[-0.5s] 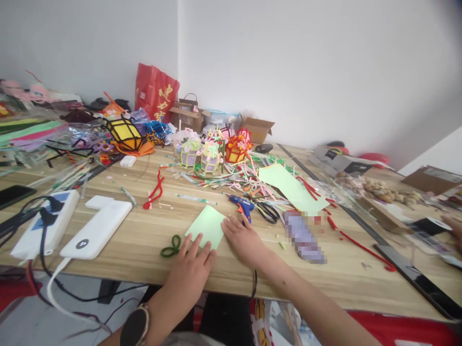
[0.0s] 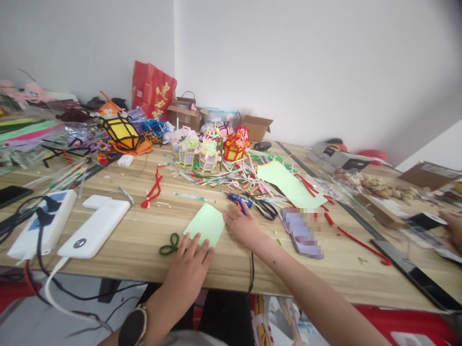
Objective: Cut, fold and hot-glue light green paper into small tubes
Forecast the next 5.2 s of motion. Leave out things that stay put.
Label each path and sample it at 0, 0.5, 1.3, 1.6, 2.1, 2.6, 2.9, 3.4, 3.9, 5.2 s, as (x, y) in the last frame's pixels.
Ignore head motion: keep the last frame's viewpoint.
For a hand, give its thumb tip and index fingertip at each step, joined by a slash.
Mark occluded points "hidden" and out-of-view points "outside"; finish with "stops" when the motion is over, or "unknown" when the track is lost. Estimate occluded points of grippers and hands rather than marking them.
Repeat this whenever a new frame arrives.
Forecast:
small light green paper rectangle: (205, 226) (205, 225) (229, 190) (230, 191) (228, 189) stops
left hand: (206, 260)/(214, 251) (207, 262)/(213, 251) (212, 189)/(212, 193) (211, 191)/(209, 197) (214, 190)/(213, 198) (215, 192)/(212, 199) (215, 193)/(211, 201) (217, 195)/(210, 202) (217, 193)/(212, 203) (220, 197)/(210, 191)
right hand: (233, 222)/(222, 217) (222, 211)/(216, 208) (248, 191)/(248, 191) (246, 192)/(244, 195) (242, 192)/(242, 199) (242, 193)/(242, 201) (242, 194)/(243, 202) (243, 192)/(245, 203) (242, 194)/(244, 204) (243, 193)/(250, 199)

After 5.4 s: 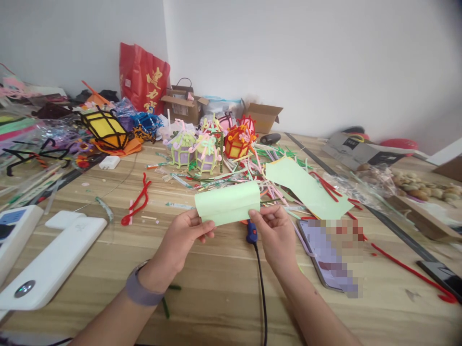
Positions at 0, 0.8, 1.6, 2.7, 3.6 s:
left hand: (218, 223)/(214, 217) (227, 224)/(221, 218) (224, 223)/(216, 215) (208, 216)/(213, 208) (211, 213)/(206, 223)
right hand: (250, 210)/(261, 214) (238, 216)/(247, 205) (234, 218)/(235, 225) (242, 212)/(244, 223) (251, 207)/(250, 212)

